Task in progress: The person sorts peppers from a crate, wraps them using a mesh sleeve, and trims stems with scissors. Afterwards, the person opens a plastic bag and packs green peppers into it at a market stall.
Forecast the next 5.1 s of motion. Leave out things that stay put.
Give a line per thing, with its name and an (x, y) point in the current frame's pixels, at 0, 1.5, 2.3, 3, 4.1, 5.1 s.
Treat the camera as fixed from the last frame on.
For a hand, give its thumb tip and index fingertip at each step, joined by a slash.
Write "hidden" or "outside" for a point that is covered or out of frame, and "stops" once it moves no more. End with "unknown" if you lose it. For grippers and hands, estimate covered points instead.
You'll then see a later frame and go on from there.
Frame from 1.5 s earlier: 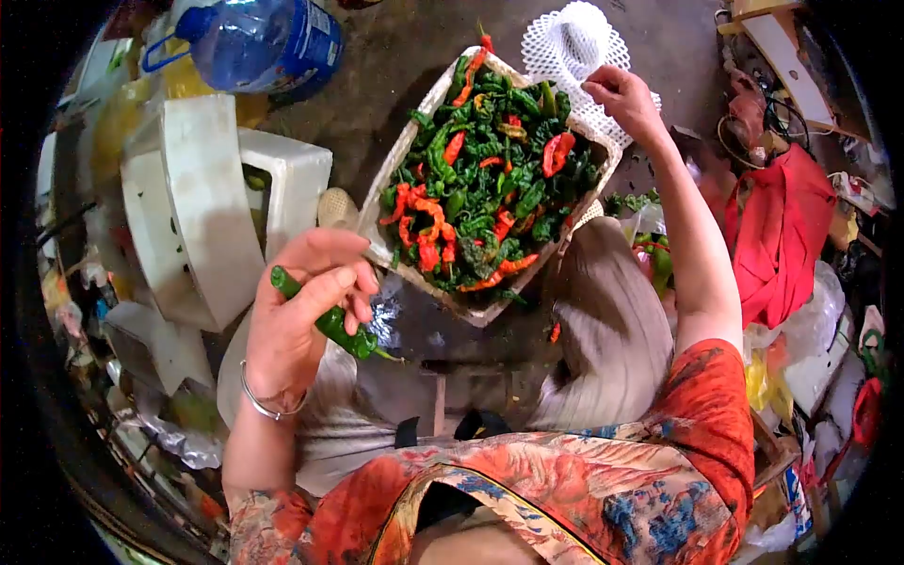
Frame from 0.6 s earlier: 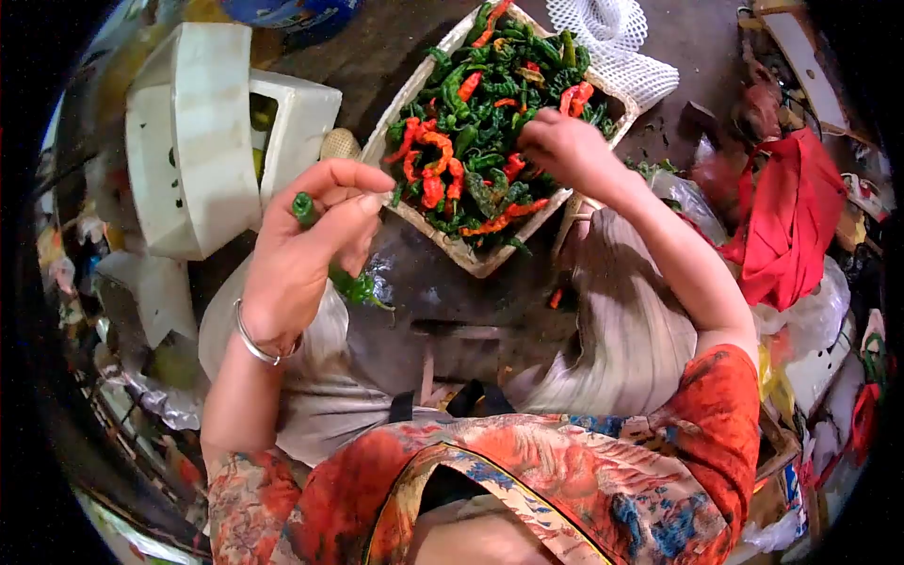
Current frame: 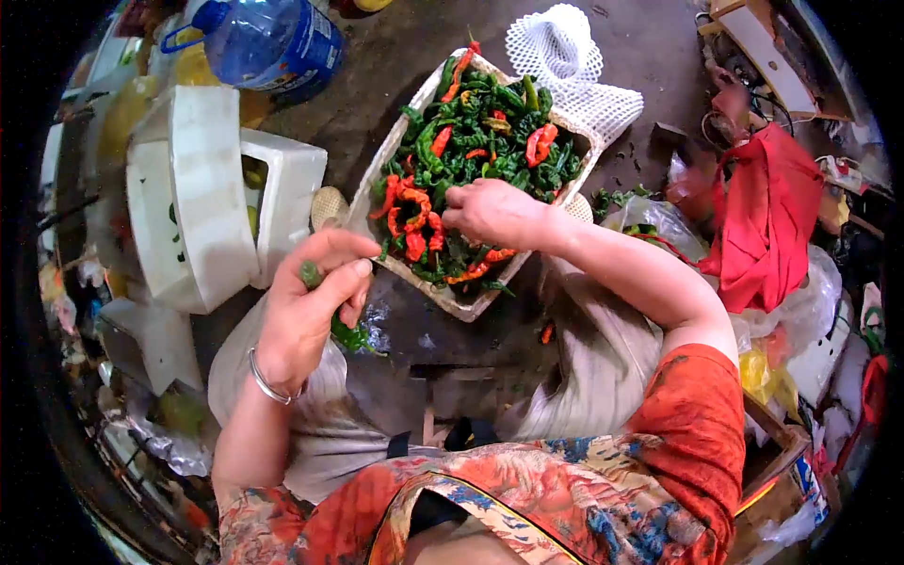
long green pepper: (339, 319) (339, 324) (342, 328) (371, 346) (294, 398) (324, 344)
curved green pepper: hidden hidden (472, 195) (419, 254) (368, 394) (352, 346)
left hand: (365, 265)/(373, 250) (362, 266)/(373, 256) (365, 266)/(377, 256) (407, 324)/(416, 248) (248, 355)/(309, 292) (343, 346)/(344, 264)
right hand: (462, 227)/(467, 221) (484, 196)/(480, 186) (486, 190)/(484, 189) (441, 208)/(425, 220) (421, 387)/(393, 356) (462, 368)/(469, 325)

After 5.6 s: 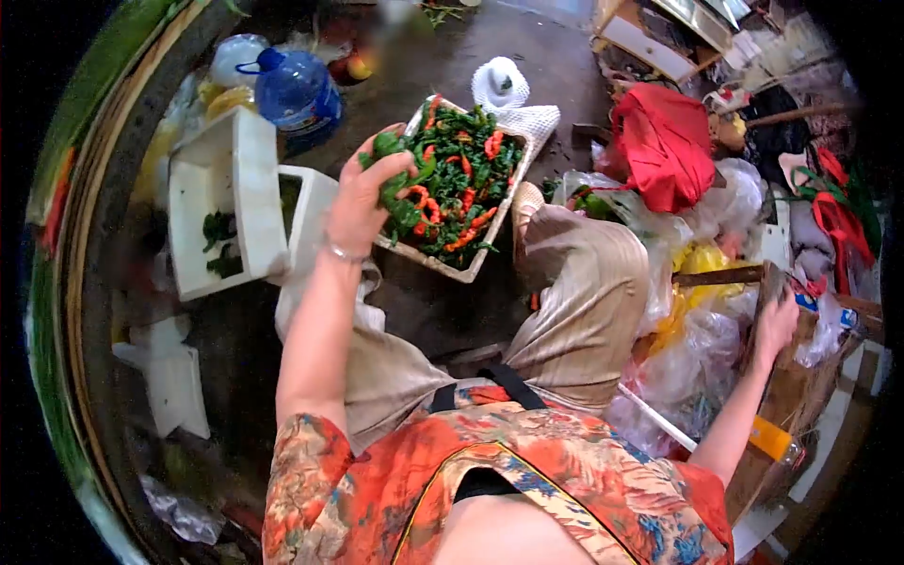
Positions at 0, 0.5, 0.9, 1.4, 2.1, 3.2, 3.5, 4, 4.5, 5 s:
long green pepper: (394, 191) (388, 198) (374, 186) (358, 172) (378, 191) (333, 160) (205, 191) hidden hidden hidden
curved green pepper: (400, 172) (397, 173) (385, 163) (361, 153) (380, 163) (312, 143) (186, 174) hidden hidden hidden
orange and yellow scissors: (769, 329) (768, 326) (772, 232) (449, 131) (438, 155) (437, 163) (501, 124) (514, 118) (518, 116) (534, 112)
left hand: (403, 154)/(406, 129) (383, 157)/(404, 124) (369, 148)/(390, 127) (346, 131)/(368, 120) (372, 136)/(374, 135) (285, 136)/(297, 129) (177, 170)/(172, 170) (379, 170)/(371, 150) (434, 210)/(424, 188) (412, 207)/(405, 190)
right hand: (776, 295)/(787, 283) (768, 333)/(780, 324) (760, 251)/(771, 234) (439, 148)/(451, 125) (433, 173)/(453, 154) (425, 172)/(437, 175) (502, 109)/(484, 138) (517, 89)/(491, 127) (520, 102)/(498, 134) (539, 96)/(508, 130)

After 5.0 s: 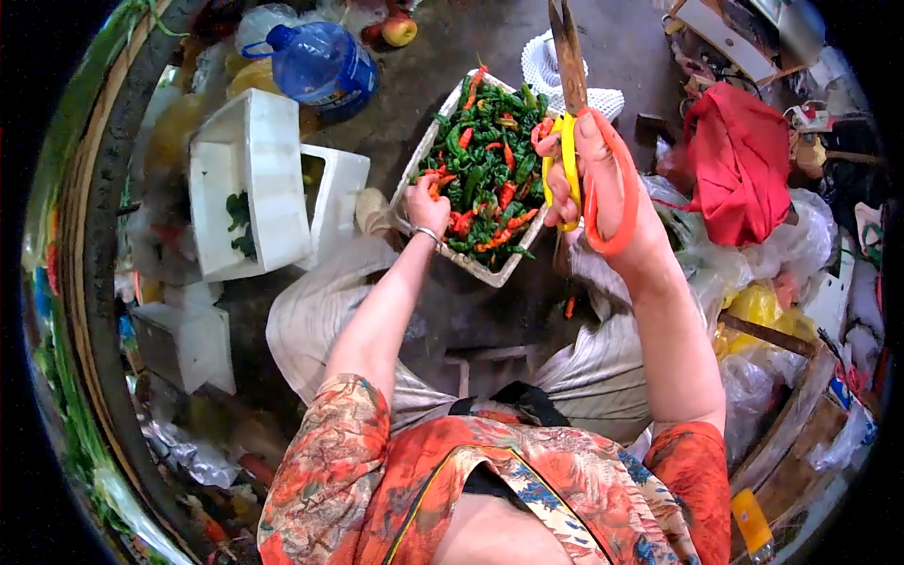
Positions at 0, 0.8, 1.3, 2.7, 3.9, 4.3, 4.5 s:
orange and yellow scissors: (579, 134) (580, 138) (587, 143) (553, 139) (535, 157) (540, 152) (543, 150)
wrinkled dark green pepper: hidden hidden (442, 155) (472, 178) (449, 169) (441, 174) (441, 176)
slender light green pepper: hidden hidden hidden (399, 160) (419, 191) (411, 194) (411, 192)
left hand: (443, 200)/(436, 180) (457, 197)/(452, 184) (460, 156)/(462, 144) (440, 179)/(443, 155) (418, 159)/(442, 156) (397, 162)/(426, 150) (405, 164)/(431, 154)
right hand: (587, 115)/(542, 151) (563, 144)/(547, 141) (553, 159)/(557, 145) (521, 163)/(528, 138) (506, 182)/(506, 170) (508, 181)/(509, 156) (507, 182)/(509, 158)

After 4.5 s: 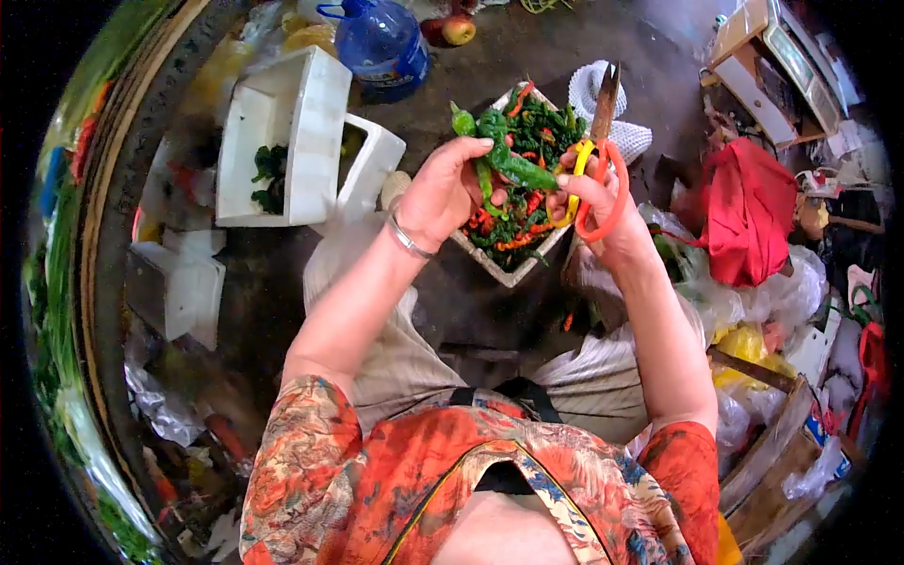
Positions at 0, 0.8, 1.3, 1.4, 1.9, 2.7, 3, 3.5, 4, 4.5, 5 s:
orange and yellow scissors: (597, 158) (592, 175) (582, 180) (584, 176) (585, 185) (565, 192) (561, 197) (726, 291) (774, 447) stops
wrinkled dark green pepper: (508, 160) (261, 110) (265, 172) hidden hidden hidden hidden hidden hidden hidden hidden
slender light green pepper: (480, 167) (248, 128) (243, 176) (258, 179) (432, 205) (485, 187) hidden hidden hidden hidden hidden
left hand: (483, 141)/(504, 139) (240, 114)/(254, 118) (247, 164)/(253, 158) (260, 162)/(263, 155) (436, 192)/(443, 180) (473, 200)/(474, 171) (486, 205)/(490, 192) (479, 210)/(473, 214) (386, 282)/(391, 250) (418, 258)/(421, 234) (435, 209)/(436, 195)
right hand: (566, 177)/(565, 160) (564, 195)/(566, 181) (554, 203)/(553, 184) (555, 201)/(555, 183) (557, 200)/(555, 185) (542, 191)/(546, 194) (542, 191)/(546, 195) (726, 294)/(731, 286) (779, 442)/(787, 441) (771, 452)/(781, 452) (769, 446)/(780, 450)

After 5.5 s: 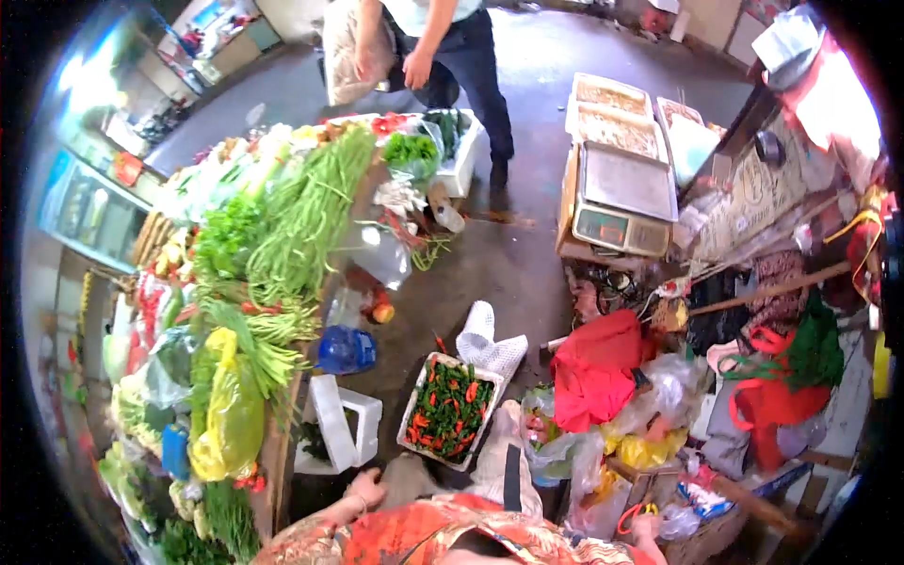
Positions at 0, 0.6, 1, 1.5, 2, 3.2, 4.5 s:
left hand: (386, 486)/(378, 473) (369, 429)/(363, 432) (387, 308)/(387, 303) (384, 210)/(390, 207) (458, 174)/(461, 172) (372, 241)/(373, 246) (395, 267)/(399, 274)
right hand: (639, 510)/(643, 512) (607, 439)/(609, 449) (612, 398)/(613, 398) (550, 183)/(570, 176) (751, 81)/(760, 83) (538, 192)/(538, 197) (498, 171)/(497, 175)

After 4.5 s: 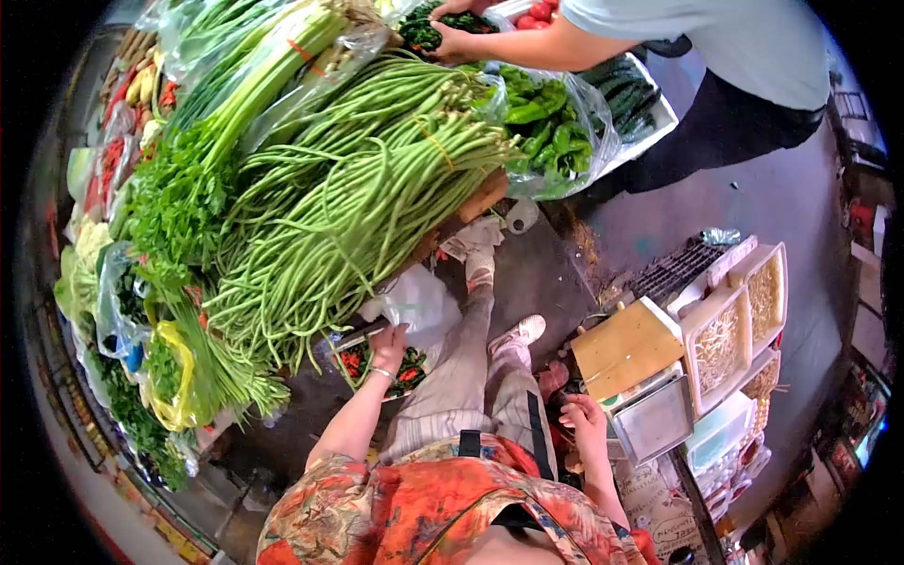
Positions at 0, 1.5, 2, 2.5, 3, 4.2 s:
clear plastic bag: (417, 304) (599, 283) (604, 218) (571, 175) (625, 175) (647, 203)
left hand: (401, 327)/(403, 329) (545, 331)/(547, 327) (550, 248)/(543, 243) (662, 183)/(655, 180) (470, 137)/(491, 157) (456, 111)/(476, 119)
right hand: (572, 406)/(569, 398) (599, 204)/(558, 191) (645, 171)/(637, 166) (650, 185)/(659, 180) (702, 163)/(703, 165) unknown

